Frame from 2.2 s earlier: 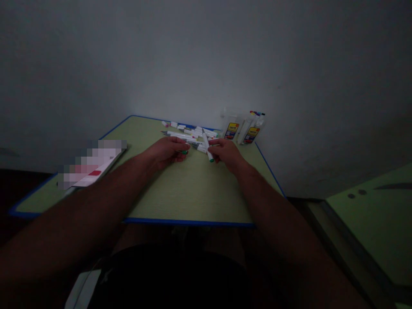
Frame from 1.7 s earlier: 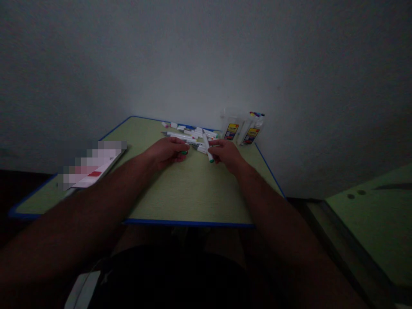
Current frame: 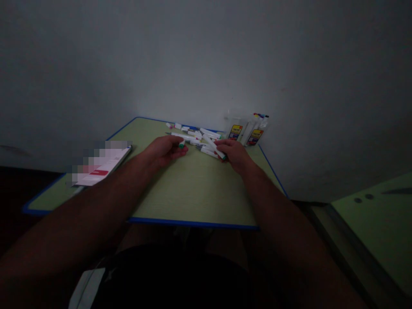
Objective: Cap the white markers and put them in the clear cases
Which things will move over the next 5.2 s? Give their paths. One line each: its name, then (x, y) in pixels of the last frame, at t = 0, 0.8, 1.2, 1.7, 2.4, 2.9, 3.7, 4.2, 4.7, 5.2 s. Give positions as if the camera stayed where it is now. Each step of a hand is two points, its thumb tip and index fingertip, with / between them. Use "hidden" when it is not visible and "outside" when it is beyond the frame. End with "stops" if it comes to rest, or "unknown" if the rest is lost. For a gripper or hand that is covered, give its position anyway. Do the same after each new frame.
white marker with green ends: (213, 146) (213, 144) (211, 144) (211, 145) (205, 147) (205, 147) (204, 144) (204, 142) stops
white cap with green tip: hidden (184, 147) (183, 148) (181, 145) (186, 149) (189, 148) (188, 145) (188, 145) (187, 137) (184, 136)

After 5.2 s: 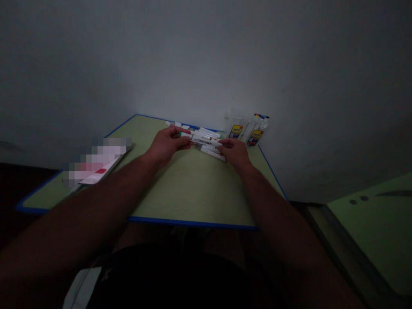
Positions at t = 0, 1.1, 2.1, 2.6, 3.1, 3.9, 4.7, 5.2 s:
white marker with green ends: (202, 140) (197, 142) (197, 142) (198, 140) (198, 137) (196, 139) (195, 139) (189, 139)
white cap with green tip: (183, 135) (176, 134) (176, 136) (177, 135) (180, 129) (178, 132) (177, 130) (177, 122)
left hand: (192, 140)/(189, 134) (192, 142)/(184, 133) (192, 142)/(185, 132) (193, 141)/(186, 129) (193, 136)/(187, 130) (187, 136)/(184, 135) (184, 135)/(186, 135) (188, 134)/(189, 135)
right hand: (216, 147)/(217, 143) (210, 151)/(212, 148) (211, 150)/(212, 147) (211, 149)/(212, 146) (213, 150)/(214, 146) (210, 148)/(212, 143) (205, 149)/(208, 144) (206, 150)/(205, 150)

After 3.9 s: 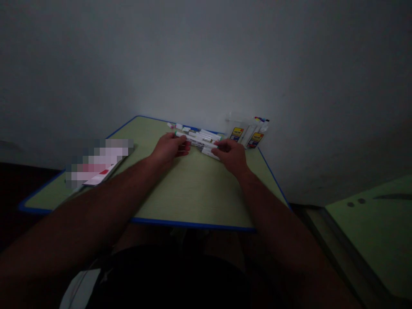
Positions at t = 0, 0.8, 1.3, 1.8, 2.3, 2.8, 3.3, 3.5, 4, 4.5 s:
white marker with green ends: (197, 141) (196, 141) (191, 141) (193, 149) (195, 157) (212, 143) (210, 141) (208, 142) (208, 140) (258, 117)
white cap with green tip: (180, 134) (179, 132) (179, 124) (203, 132) (212, 146) (228, 140) (227, 139) (226, 139) (226, 137) (278, 110)
left hand: (189, 138)/(186, 137) (186, 137)/(188, 137) (190, 136)/(190, 137) (198, 143)/(198, 146) (201, 150)/(199, 156) (196, 146)/(196, 147) (194, 147)/(194, 143) (193, 148)/(192, 142) (193, 149)/(193, 141) (194, 157)/(196, 148)
right hand: (211, 150)/(213, 145) (206, 151)/(209, 146) (207, 152)/(206, 152) (211, 146)/(212, 150) (212, 142)/(214, 144) (228, 137)/(230, 140) (229, 135)/(230, 140) (227, 138)/(229, 138) (228, 133)/(230, 135) (281, 109)/(283, 105)

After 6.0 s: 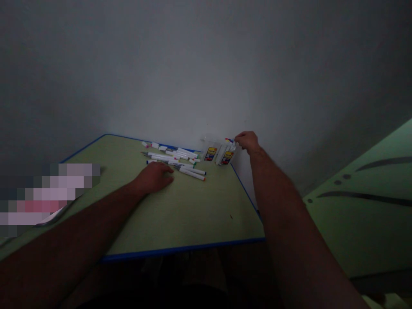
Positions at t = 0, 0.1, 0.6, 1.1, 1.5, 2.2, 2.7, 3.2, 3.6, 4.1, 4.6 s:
left hand: (173, 177)/(173, 173) (173, 177)/(173, 173) (173, 177)/(173, 173) (173, 177)/(173, 173) (173, 177)/(173, 173) (173, 177)/(173, 173) (173, 177)/(173, 173) (172, 178)/(172, 173) (152, 162)/(153, 159) unknown
right hand: (235, 141)/(235, 139) (235, 141)/(235, 140) (233, 143)/(234, 141) (234, 144)/(234, 142) (234, 143)/(234, 142) (235, 143)/(235, 141) (234, 136)/(232, 136) (208, 156)/(207, 156) (205, 161)/(207, 166) (206, 165)/(203, 165) (202, 169)/(198, 167)

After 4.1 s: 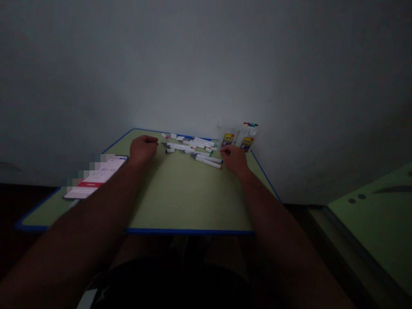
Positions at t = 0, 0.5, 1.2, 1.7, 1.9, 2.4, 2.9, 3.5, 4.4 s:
white marker with dark blue ends: (210, 159) (210, 159) (210, 159) (210, 159) (210, 159) (210, 159) (209, 158) (207, 149) (205, 148)
right hand: (223, 152)/(219, 152) (218, 157)/(215, 155) (214, 162)/(211, 160) (222, 152)/(219, 154) (224, 153)/(220, 151) (219, 162)/(216, 157) (217, 161)/(214, 158) (215, 154)/(212, 152) (214, 152)/(212, 151)

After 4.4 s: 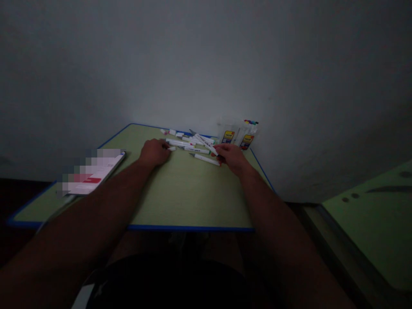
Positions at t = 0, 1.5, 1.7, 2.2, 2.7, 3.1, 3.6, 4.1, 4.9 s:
left hand: (169, 151)/(169, 148) (177, 146)/(176, 143) (177, 147)/(176, 144) (178, 147)/(176, 144) (178, 146)/(175, 145) (175, 144)/(174, 145) (180, 145)/(177, 144) (179, 146)/(177, 145) (177, 142)/(174, 144)

